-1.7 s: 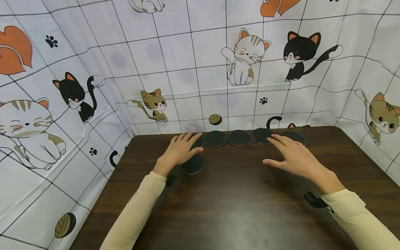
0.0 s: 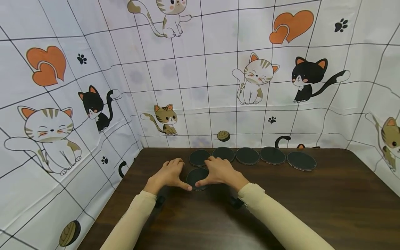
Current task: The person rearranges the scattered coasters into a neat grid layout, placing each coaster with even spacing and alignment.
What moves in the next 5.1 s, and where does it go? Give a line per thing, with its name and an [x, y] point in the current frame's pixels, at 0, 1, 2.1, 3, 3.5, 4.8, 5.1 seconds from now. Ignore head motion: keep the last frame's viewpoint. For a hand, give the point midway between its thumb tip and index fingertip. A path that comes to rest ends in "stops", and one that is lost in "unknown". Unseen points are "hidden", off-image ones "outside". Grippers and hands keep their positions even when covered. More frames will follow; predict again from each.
round black slate coaster: [199, 178] [198, 178] [226, 177] [233, 190] [223, 191] stops
left hand: [190, 175] [195, 179] [221, 178] [227, 190] [217, 191] [216, 189] [216, 185]
right hand: [203, 172] [204, 178] [232, 178] [241, 189] [231, 191] [230, 191] [229, 188]

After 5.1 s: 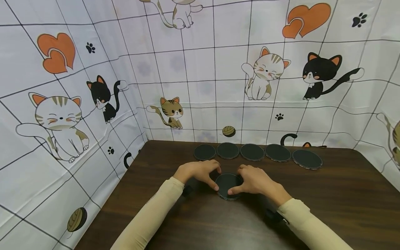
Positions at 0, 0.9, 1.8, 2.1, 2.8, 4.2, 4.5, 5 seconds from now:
round black slate coaster: [204, 152] [204, 152] [204, 152] [204, 152] [220, 146] [260, 184] [261, 185] [259, 187]
left hand: [221, 180] [201, 152] [202, 153] [201, 154] [214, 147] [254, 182] stops
right hand: [235, 184] [212, 158] [211, 153] [210, 153] [228, 148] [270, 183] [271, 186] [270, 189]

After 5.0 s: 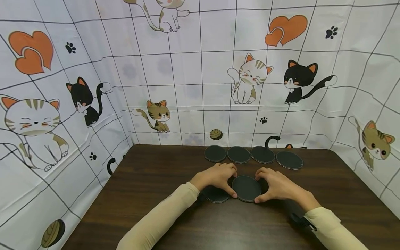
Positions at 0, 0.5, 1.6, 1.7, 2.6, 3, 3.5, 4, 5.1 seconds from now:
round black slate coaster: [216, 153] [216, 153] [216, 153] [216, 153] [216, 154] [215, 154] [215, 154] [217, 153] [224, 149]
left hand: [239, 186] [238, 186] [221, 157] [217, 155] [212, 156] [212, 155] [212, 155] [213, 156] [220, 152]
right hand: [256, 189] [257, 190] [239, 158] [235, 158] [224, 155] [222, 155] [222, 156] [224, 154] [232, 152]

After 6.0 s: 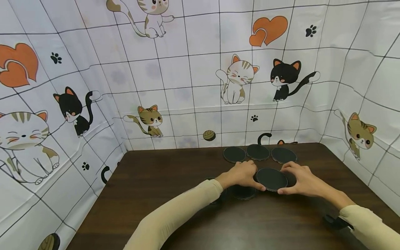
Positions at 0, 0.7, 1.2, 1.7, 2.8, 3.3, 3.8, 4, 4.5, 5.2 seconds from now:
round black slate coaster: [234, 154] [234, 154] [234, 154] [234, 154] [235, 154] [235, 154] [235, 155] [234, 155] [233, 153] [223, 165]
left hand: [262, 181] [262, 186] [260, 186] [245, 167] [231, 155] [231, 155] [231, 156] [230, 157] [228, 156] [216, 167]
right hand: [281, 181] [281, 187] [281, 186] [271, 171] [243, 155] [242, 154] [242, 156] [241, 155] [241, 154] [233, 167]

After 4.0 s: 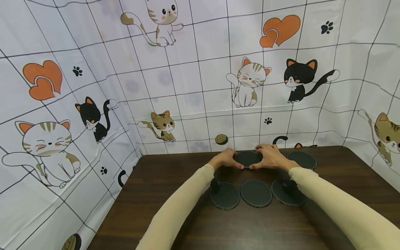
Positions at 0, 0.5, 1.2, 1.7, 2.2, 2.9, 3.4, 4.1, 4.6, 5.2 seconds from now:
round black slate coaster: [247, 159] [246, 157] [235, 170] [227, 200] [228, 226] stops
left hand: [243, 161] [241, 160] [227, 172] [218, 202] [218, 229] [217, 231] [216, 229] [229, 183] [248, 163] [253, 158]
right hand: [255, 159] [255, 158] [245, 172] [237, 202] [239, 227] [238, 227] [241, 230] [261, 196] [269, 182] [277, 165]

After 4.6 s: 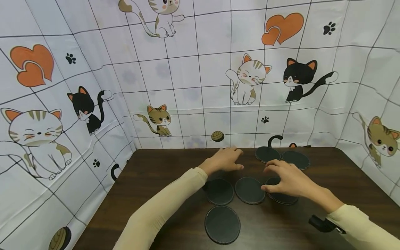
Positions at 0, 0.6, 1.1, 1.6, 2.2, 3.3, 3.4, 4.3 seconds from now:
round black slate coaster: [267, 155] [267, 155] [267, 155] [267, 156] [267, 156] [269, 158] [270, 161] [258, 219]
left hand: [245, 161] [248, 156] [257, 156] [260, 158] [261, 158] [258, 161] [258, 163] [244, 222]
right hand: [265, 181] [273, 164] [276, 159] [274, 156] [274, 158] [276, 160] [277, 163] [268, 221]

